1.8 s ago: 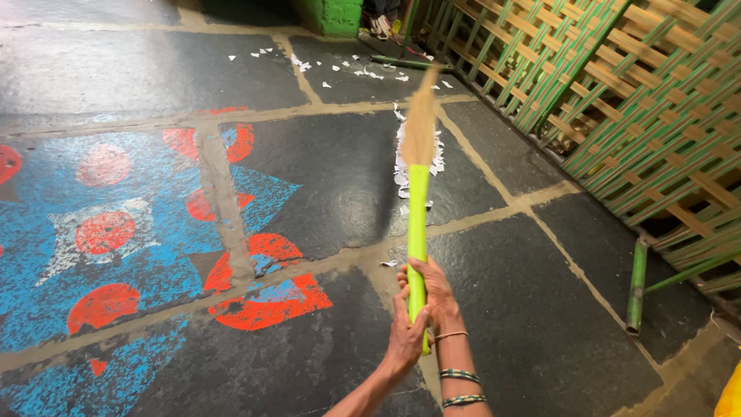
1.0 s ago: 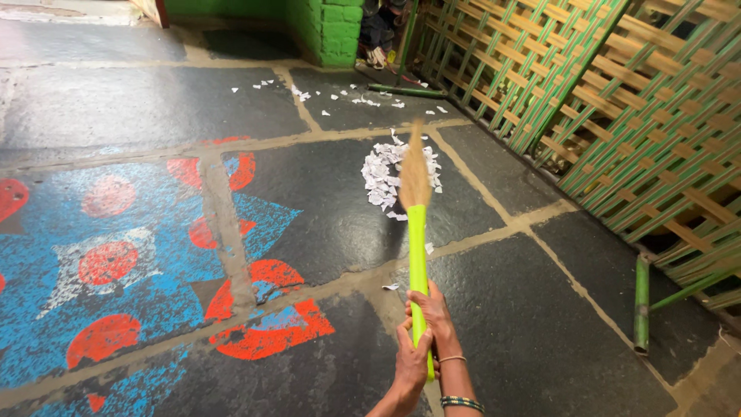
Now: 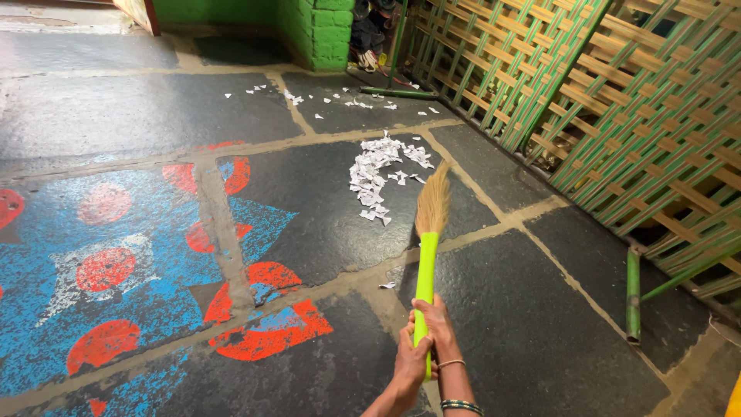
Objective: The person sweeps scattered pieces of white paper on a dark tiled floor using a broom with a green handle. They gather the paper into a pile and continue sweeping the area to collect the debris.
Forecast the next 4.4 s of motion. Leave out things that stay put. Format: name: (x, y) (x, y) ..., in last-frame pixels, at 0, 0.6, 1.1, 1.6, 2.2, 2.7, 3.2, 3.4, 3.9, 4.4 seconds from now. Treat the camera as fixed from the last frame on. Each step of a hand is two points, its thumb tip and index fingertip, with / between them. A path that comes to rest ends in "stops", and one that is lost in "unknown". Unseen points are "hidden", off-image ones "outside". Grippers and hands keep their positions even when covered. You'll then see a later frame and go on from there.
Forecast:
grass broom with green handle: (427, 258) (403, 245) (398, 250) (433, 271) (401, 252) (407, 273) (413, 260) (415, 280) (381, 254) (414, 244)
pile of white paper scraps: (375, 173) (362, 170) stops
left hand: (429, 334)/(420, 325) (417, 341)/(404, 332) (411, 337)/(399, 329) (403, 344)/(401, 335) (392, 342)/(383, 337) (372, 348)/(368, 347) (379, 342)/(375, 343) (375, 349)/(371, 348) (365, 347)/(367, 348) (403, 313)/(406, 323)
right hand: (413, 300)/(419, 297) (398, 300)/(403, 292) (392, 302)/(399, 293) (404, 306)/(411, 307) (382, 309)/(390, 298) (369, 320)/(384, 315) (377, 312)/(390, 305) (375, 322)/(393, 314) (361, 321)/(374, 302) (397, 294)/(405, 284)

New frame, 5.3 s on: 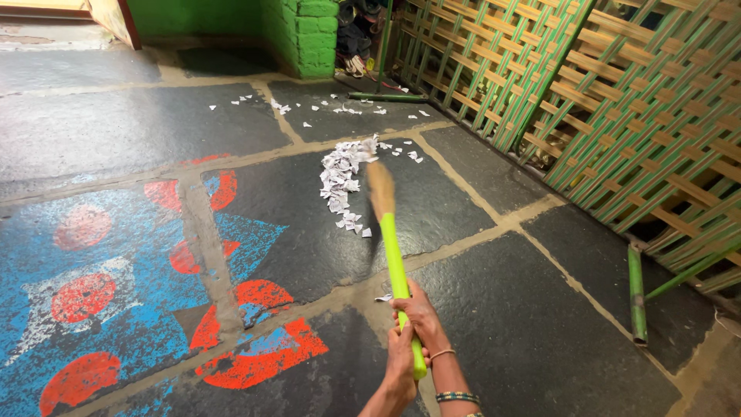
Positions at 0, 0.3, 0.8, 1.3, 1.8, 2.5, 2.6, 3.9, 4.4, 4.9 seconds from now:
grass broom with green handle: (391, 241) (396, 238) (403, 244) (421, 209) (436, 214) (451, 220) (447, 224) (398, 217) (431, 216) (386, 215)
left hand: (406, 321)/(412, 328) (408, 323)/(411, 330) (415, 328)/(409, 333) (431, 290)/(428, 278) (438, 264)/(439, 267) (447, 277)/(444, 277) (445, 274)/(441, 276) (429, 279)/(421, 277) (433, 278)/(428, 274) (413, 273)/(405, 271)
right hand: (392, 302)/(399, 281) (393, 302)/(402, 280) (397, 281)/(402, 282) (414, 249)/(420, 247) (427, 244)/(432, 243) (437, 252)/(443, 249) (433, 252)/(437, 250) (404, 259)/(408, 251) (421, 253)/(428, 247) (390, 253)/(394, 242)

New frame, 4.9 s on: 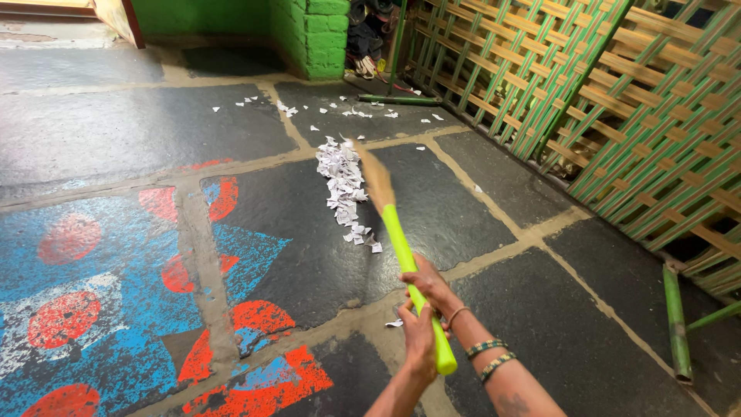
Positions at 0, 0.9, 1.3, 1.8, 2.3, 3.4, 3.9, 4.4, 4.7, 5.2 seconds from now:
grass broom with green handle: (397, 234) (443, 252) (449, 238) (408, 227) (451, 223) (392, 226) (380, 213) (371, 236) (395, 227) (347, 237)
pile of white paper scraps: (344, 185) (336, 186) (336, 186) (336, 186) (336, 186) (336, 186) (336, 186) (346, 186) (373, 187) (382, 185)
left hand: (427, 302)/(418, 298) (452, 325)/(442, 323) (452, 308)/(443, 304) (433, 289)/(422, 287) (443, 289)/(442, 285) (414, 292)/(407, 288) (418, 306)/(407, 303) (415, 319)/(401, 317) (422, 317)/(408, 310) (393, 309)/(374, 307)
right hand: (401, 276)/(405, 264) (433, 293)/(440, 284) (438, 276)/(443, 274) (409, 266)/(412, 260) (434, 257)/(441, 252) (392, 267)/(395, 257) (390, 275)/(397, 245) (384, 292)/(389, 266) (398, 283)/(405, 259) (361, 284)/(364, 262)

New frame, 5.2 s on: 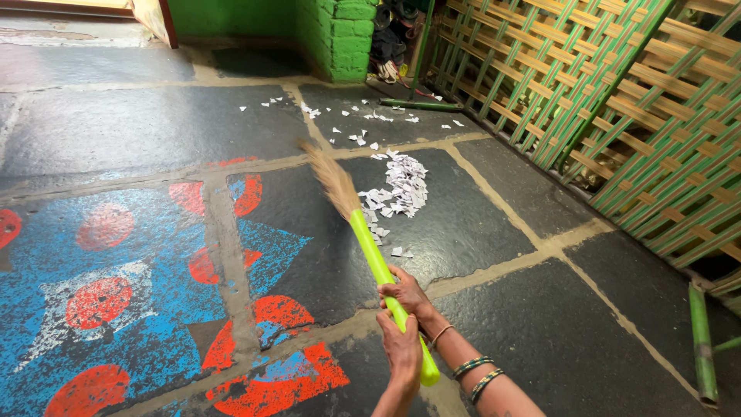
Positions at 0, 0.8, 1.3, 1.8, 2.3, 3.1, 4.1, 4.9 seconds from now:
grass broom with green handle: (367, 241) (376, 261) (411, 246) (401, 265) (394, 271) (370, 236) (380, 267) (396, 286)
left hand: (411, 315)/(392, 311) (429, 343)/(407, 336) (440, 339)/(425, 331) (445, 357)/(428, 351) (461, 365)/(435, 355) (415, 330)/(384, 309) (443, 372)/(407, 348) (483, 405)/(433, 375)
right hand: (380, 288)/(383, 267) (393, 315)/(397, 288) (414, 301)/(422, 279) (415, 327)/(421, 297) (420, 333)/(421, 300) (381, 291)/(383, 273) (388, 312)/(393, 311) (420, 343)/(419, 329)

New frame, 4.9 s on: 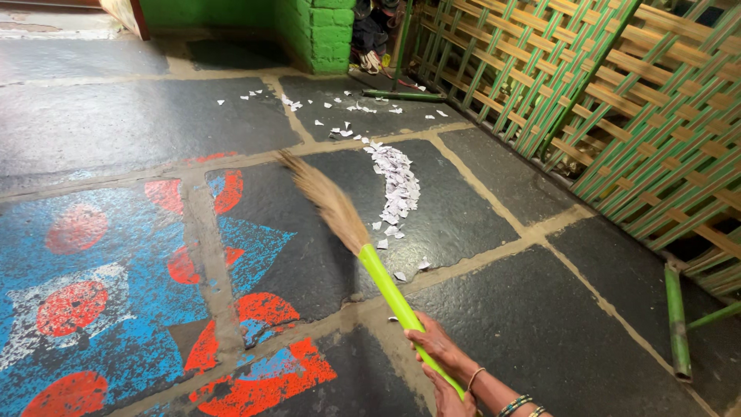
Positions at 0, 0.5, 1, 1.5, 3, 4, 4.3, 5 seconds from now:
grass broom with green handle: (382, 277) (395, 261) (419, 256) (393, 270) (425, 248) (432, 246) (409, 238) (422, 244)
pile of white paper scraps: (399, 183) (399, 183) (410, 188) (409, 184) (365, 182) (338, 182) stops
left hand: (469, 390)/(420, 363) (471, 388)/(425, 358) (466, 371)/(428, 339) (473, 377)/(426, 355) (460, 360)/(427, 326) (453, 337)/(432, 310) (433, 314)/(417, 296) (440, 321)/(427, 303)
right hand: (406, 332)/(405, 318) (413, 320)/(413, 307) (422, 304)/(425, 298) (413, 327)/(412, 315) (425, 297)/(429, 289) (424, 282)/(431, 277) (402, 270)/(408, 264) (415, 275)/(421, 267)

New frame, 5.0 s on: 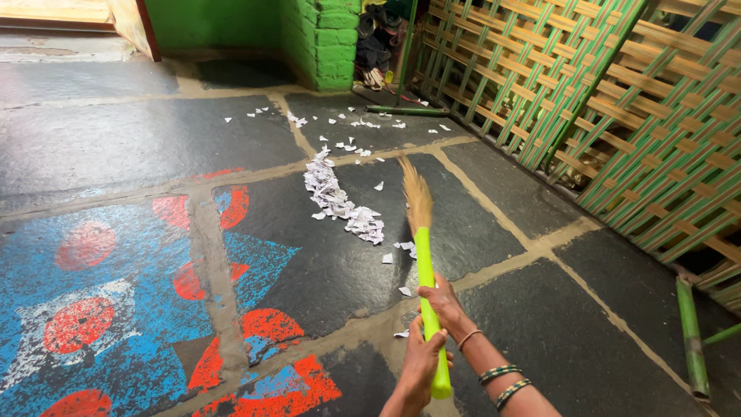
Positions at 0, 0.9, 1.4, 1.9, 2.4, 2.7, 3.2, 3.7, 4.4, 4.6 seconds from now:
grass broom with green handle: (424, 256) (411, 267) (409, 257) (398, 264) (435, 295) (401, 281) (422, 280) (387, 281) (398, 289) (379, 276)
left hand: (443, 334)/(430, 316) (434, 356)/(414, 331) (440, 364)/(416, 334) (442, 370)/(406, 334) (419, 400)/(407, 355) (407, 394)/(387, 359) (407, 396)/(394, 357) (403, 395)/(379, 363) (392, 399)/(377, 358) (394, 394)/(370, 359)
right hand: (417, 288)/(422, 280) (406, 306)/(410, 295) (409, 305)/(416, 286) (401, 314)/(406, 294) (413, 336)/(423, 331) (387, 332)/(396, 320) (399, 330)/(407, 324) (377, 337)/(385, 327) (377, 339)/(387, 331) (371, 336)/(380, 328)

